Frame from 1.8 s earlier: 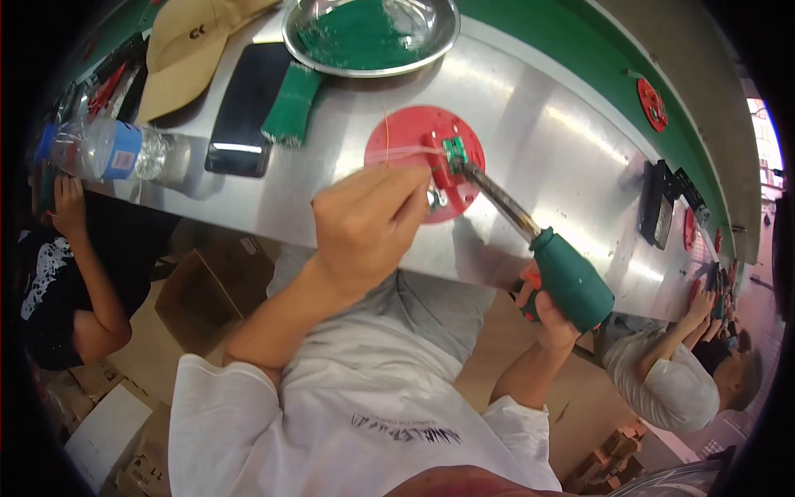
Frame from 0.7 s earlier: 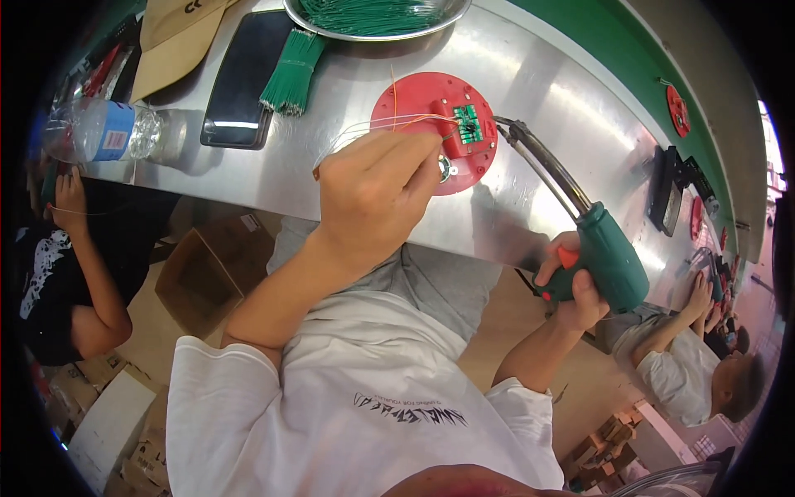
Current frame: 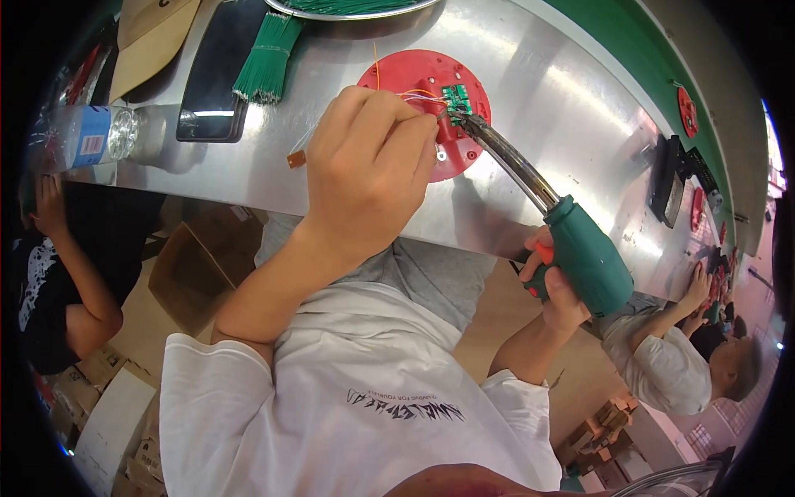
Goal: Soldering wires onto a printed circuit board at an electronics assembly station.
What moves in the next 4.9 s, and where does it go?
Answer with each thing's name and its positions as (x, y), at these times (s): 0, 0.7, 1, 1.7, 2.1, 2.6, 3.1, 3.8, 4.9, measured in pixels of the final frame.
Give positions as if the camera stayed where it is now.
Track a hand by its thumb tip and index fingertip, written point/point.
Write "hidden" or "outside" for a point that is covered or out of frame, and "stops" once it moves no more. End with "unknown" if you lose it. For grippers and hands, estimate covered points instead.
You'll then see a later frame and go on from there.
green soldering gun: (581, 248) (625, 233) (624, 226) (644, 240) (644, 250) (641, 255) (647, 256) (644, 247) (634, 234)
red disc with circuit board: (425, 116) (425, 116) (425, 116) (455, 138) (709, 127) stops
red disc with circuit board: hidden hidden hidden hidden hidden outside (505, 43) (422, 93) (422, 93)
left hand: (418, 133)/(425, 123) (423, 129)/(429, 119) (421, 130)/(426, 121) (462, 161)/(481, 99) unknown
right hand: (550, 272)/(547, 225) (606, 258)/(586, 215) (609, 243)/(583, 205) (636, 243)/(613, 210) (635, 250)/(618, 220) (632, 254)/(616, 227) (637, 259)/(624, 230) (632, 246)/(613, 219) (617, 240)/(604, 210)

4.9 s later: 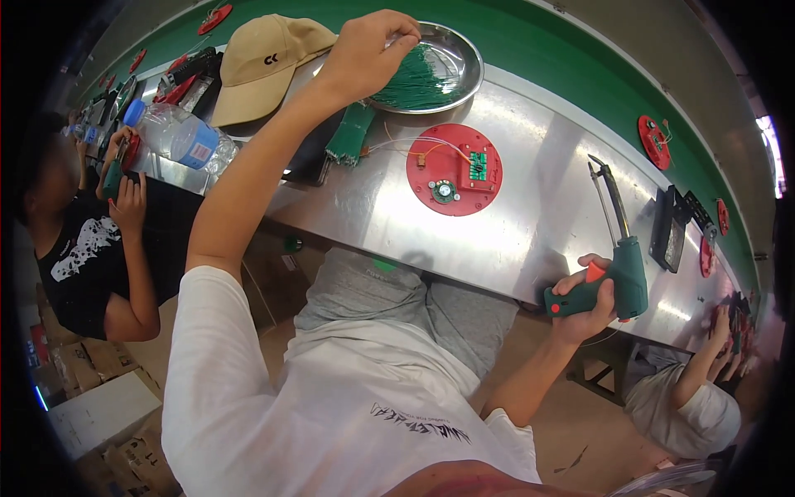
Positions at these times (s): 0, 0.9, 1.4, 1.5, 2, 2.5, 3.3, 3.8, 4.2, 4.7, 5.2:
green soldering gun: (627, 272) (571, 263) (583, 255) (597, 261) (587, 268) (570, 270) (582, 263) (627, 253) (628, 259) (629, 265) (636, 289)
red disc with circuit board: (455, 169) (455, 169) (455, 169) (455, 169) (455, 169) (455, 169) (455, 169) (455, 169) (455, 169) (491, 198) (597, 46)
thin green wire: (421, 45) (463, 167) (464, 168) (464, 168) (463, 169) (470, 172) (471, 172) (468, 170) hidden hidden hidden
left hand: (419, 37)/(422, 27) (450, 175)/(448, 172) (451, 172)/(451, 166) unknown
right hand: (612, 279)/(601, 257) (543, 285)/(554, 245) (561, 277)/(559, 241) (572, 281)/(571, 241) (560, 284)/(568, 243) (540, 291)/(552, 250) (557, 286)/(555, 257) (616, 266)/(592, 247) (621, 271)/(602, 251) (620, 261)/(607, 246) (625, 287)/(611, 266)

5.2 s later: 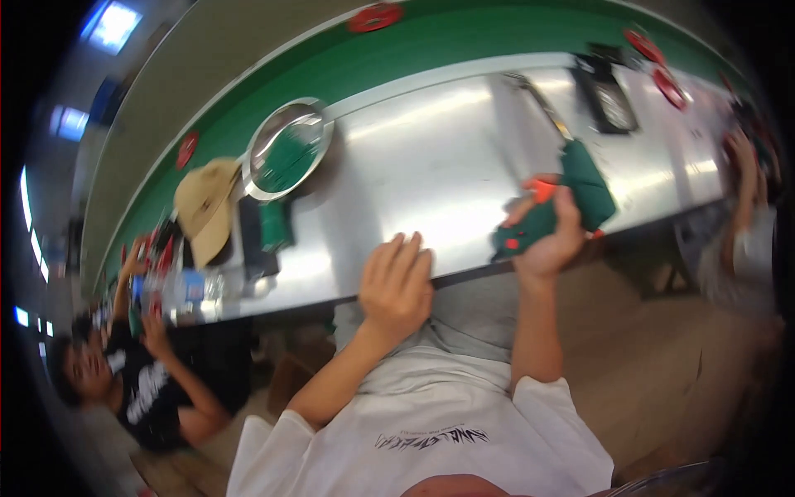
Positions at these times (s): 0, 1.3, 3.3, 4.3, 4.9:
green soldering gun: (583, 181) (583, 132) (570, 135) (579, 128) hidden
left hand: (421, 273)/(425, 252) (448, 266)/(436, 252) (453, 268)/(444, 247) (457, 275)/(449, 252) (454, 275)/(448, 252)
right hand: (568, 190)/(540, 180) (577, 137)/(552, 137) (582, 137)/(561, 145) (638, 77)/(613, 75) unknown

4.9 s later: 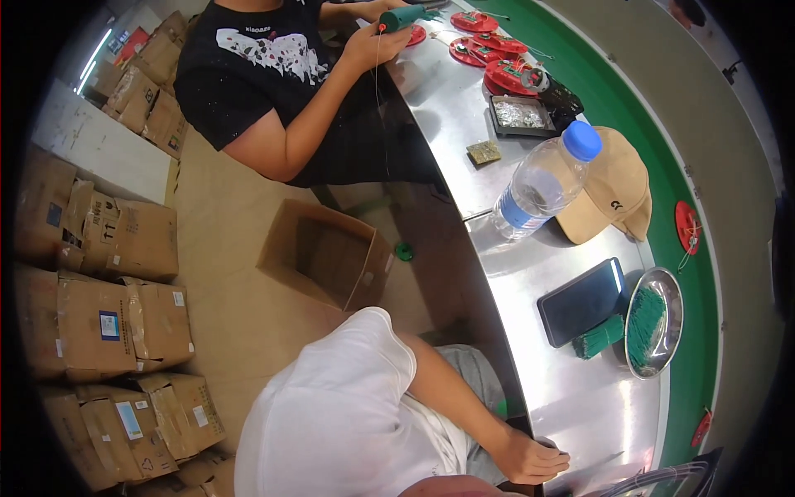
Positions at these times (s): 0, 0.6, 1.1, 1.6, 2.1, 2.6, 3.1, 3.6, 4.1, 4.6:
red disc with circuit board: (687, 227) (687, 227) (687, 227) (691, 267) (735, 338) (621, 408) (605, 414) (604, 423) stops
left hand: (537, 478)/(553, 470) (533, 481)/(550, 471) (674, 394)/(688, 377) (706, 273)/(703, 254) (741, 323)/(733, 323) (635, 405)/(632, 395) (616, 403)/(619, 396) (611, 406)/(616, 400) (612, 411)/(614, 407) (605, 413)/(608, 409)

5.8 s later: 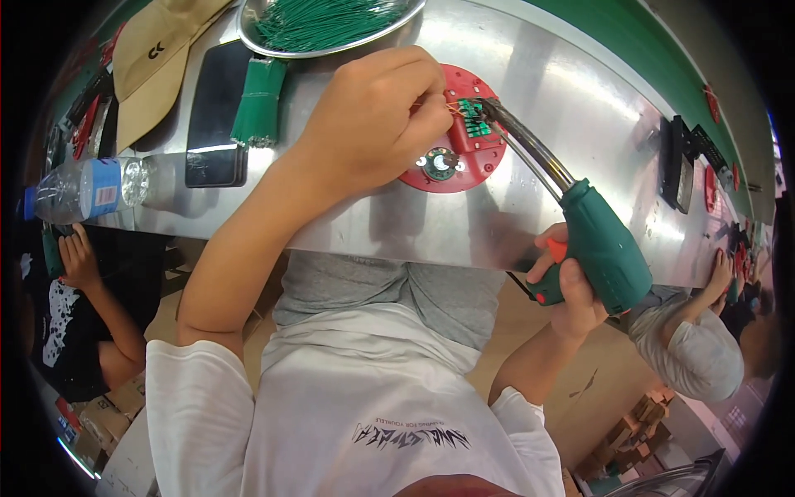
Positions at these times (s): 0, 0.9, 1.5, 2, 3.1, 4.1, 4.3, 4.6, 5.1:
green soldering gun: (601, 241) (645, 231) (639, 221) (636, 220) (613, 226) (612, 225) (618, 229) (615, 234) (597, 237)
left hand: (437, 102)/(427, 98) (438, 104)/(431, 99) (435, 103)/(428, 98) (364, 9)/(358, 4) (390, 110)/(392, 91) (419, 125)/(414, 118) (420, 128)/(417, 119) (422, 127)/(420, 121) (416, 128)/(423, 108)
right hand: (564, 262)/(574, 207) (620, 245)/(605, 201) (625, 234)/(605, 202) (623, 234)/(609, 195) (593, 249)/(591, 191) (586, 254)/(580, 199) (591, 257)/(589, 193) (585, 261)/(584, 200) (562, 264)/(565, 207)

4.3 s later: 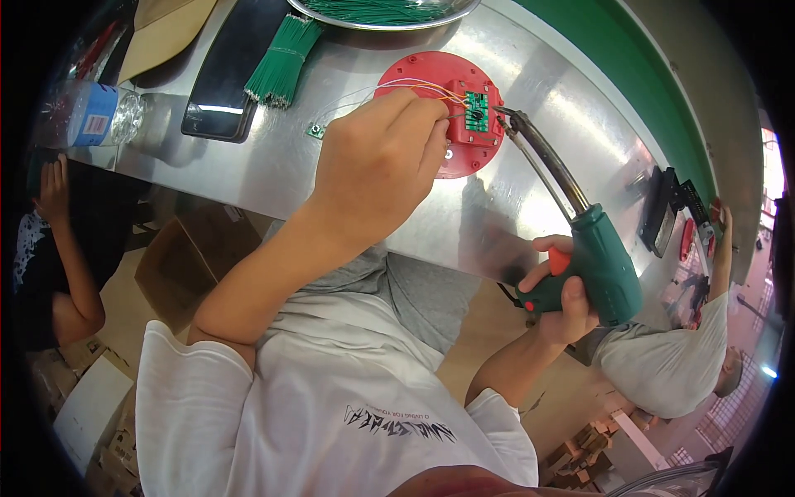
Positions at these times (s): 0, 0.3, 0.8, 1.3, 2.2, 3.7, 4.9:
green soldering gun: (604, 260) (600, 263) (583, 263) (587, 255) (626, 247) (634, 237) (625, 221)
left hand: (440, 125)/(441, 116) (443, 125)/(443, 119) (437, 124)/(450, 107) (436, 131)/(453, 107) (443, 123)/(453, 110) (437, 148)/(430, 137) unknown
right hand: (575, 281)/(581, 222) (569, 283)/(576, 228) (548, 283)/(557, 231) (551, 276)/(555, 232) (614, 262)/(586, 231) (618, 244)/(598, 225) (628, 245)/(604, 230)

